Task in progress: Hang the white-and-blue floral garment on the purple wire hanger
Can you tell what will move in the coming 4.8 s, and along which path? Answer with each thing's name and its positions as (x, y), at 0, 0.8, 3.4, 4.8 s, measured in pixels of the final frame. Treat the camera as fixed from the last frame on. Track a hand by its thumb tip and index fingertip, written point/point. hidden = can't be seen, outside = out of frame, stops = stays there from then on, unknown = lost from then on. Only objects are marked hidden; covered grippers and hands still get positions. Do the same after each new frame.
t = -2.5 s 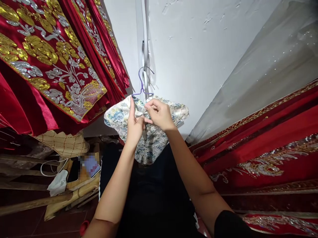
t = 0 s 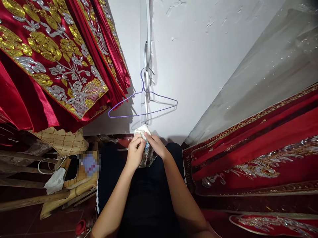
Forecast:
white-and-blue floral garment: (146, 144) (147, 138) (147, 129) (150, 128)
purple wire hanger: (143, 103) (143, 103) (143, 95) (163, 95)
left hand: (146, 140)/(145, 149) (126, 134)/(125, 139) (113, 104)/(112, 103) unknown

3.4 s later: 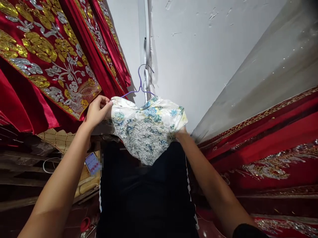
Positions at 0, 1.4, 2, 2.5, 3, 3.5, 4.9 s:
white-and-blue floral garment: (148, 129) (151, 127) (149, 135) (140, 129) (143, 125) (145, 124) (153, 122)
purple wire hanger: (142, 95) (164, 93) (150, 103) stops
right hand: (178, 108)/(167, 107) (197, 104)/(193, 108) (198, 121)/(198, 120) (145, 137)/(145, 146) (144, 140)/(145, 147) (148, 127)/(148, 133) (150, 129)/(149, 136)

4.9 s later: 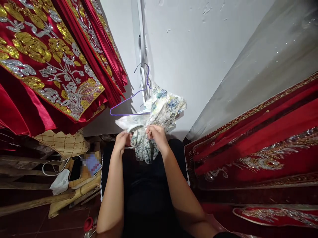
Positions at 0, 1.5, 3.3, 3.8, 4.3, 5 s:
white-and-blue floral garment: (152, 120) (153, 138) (152, 127) (152, 125) (164, 117) (124, 148)
purple wire hanger: (142, 100) (142, 100) (142, 100) (145, 94) (167, 76) (114, 129)
left hand: (132, 132)/(130, 135) (145, 141)/(145, 142) (115, 106)/(119, 104) (112, 113)/(113, 108) (120, 101)/(117, 91) (107, 124)/(108, 123)
right hand: (148, 127)/(147, 133) (158, 120)/(153, 115) (189, 107)/(192, 109) unknown

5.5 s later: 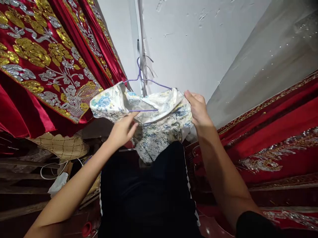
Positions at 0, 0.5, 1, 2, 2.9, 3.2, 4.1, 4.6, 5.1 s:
white-and-blue floral garment: (149, 122) (148, 128) (143, 123) (146, 131) (154, 127) (155, 127) (138, 154) (132, 143) (158, 148)
purple wire hanger: (142, 93) (141, 101) (141, 101) (141, 101) (144, 105) (145, 102) (137, 104) stops
left hand: (137, 125)/(139, 114) (148, 147)/(145, 151) (153, 143)/(149, 134) (146, 113)/(137, 108) (129, 105)/(125, 97) (125, 111)/(127, 110) (117, 131)/(119, 134) (157, 152)/(152, 157) (146, 150)/(135, 153)
right hand: (185, 90)/(182, 98) (189, 118)/(191, 115) (149, 147)/(148, 148) (145, 112)/(143, 115) (188, 108)/(185, 111) (199, 104)/(195, 105) (145, 136)/(144, 142) unknown

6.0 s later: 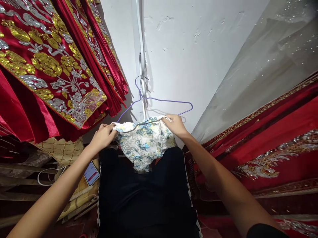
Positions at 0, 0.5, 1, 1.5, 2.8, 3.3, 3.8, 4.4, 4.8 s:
white-and-blue floral garment: (144, 141) (142, 138) (149, 137) (149, 134) (140, 151) (149, 129) (139, 136) (143, 129) (146, 128)
purple wire hanger: (148, 110) (147, 110) (141, 105) (140, 104) (145, 126) (140, 103) (141, 112) stops
left hand: (115, 131)/(117, 130) (117, 116)/(120, 114) (116, 111)/(121, 109) (115, 115)/(116, 118) (134, 126)/(136, 121) (126, 133)/(127, 130) (132, 146)/(133, 141) (139, 153)/(131, 147) (142, 153)/(144, 154)
right hand: (165, 119)/(171, 123) (161, 124)/(163, 128) (180, 120)/(179, 119) (185, 114)/(175, 121) (184, 119)/(183, 118) (182, 111)/(179, 109) unknown

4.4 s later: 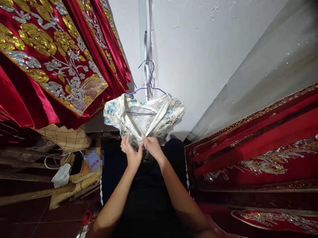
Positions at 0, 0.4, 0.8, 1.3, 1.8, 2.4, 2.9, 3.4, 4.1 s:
white-and-blue floral garment: (145, 121) (149, 119) (146, 126) (147, 126) (152, 121) (155, 132) (157, 147) (138, 139) (148, 132)
purple wire hanger: (149, 98) (149, 98) (149, 98) (149, 98) (149, 98) (149, 98) (149, 98) (149, 98) (159, 101)
left hand: (140, 144)/(132, 138) (144, 144)/(145, 145) (141, 121)/(140, 112) (140, 99)/(140, 101) (130, 128)/(129, 131) (152, 126)/(154, 131) (153, 140)/(150, 147) (120, 140)/(114, 145) (129, 109)/(131, 106)
right hand: (142, 137)/(145, 147) (146, 117)/(145, 124) (147, 99)/(146, 110) (147, 110)/(146, 119) (147, 128)/(147, 135) (163, 124)/(162, 129) (162, 133)/(162, 133) (151, 114)/(153, 117) (162, 120)/(166, 124)

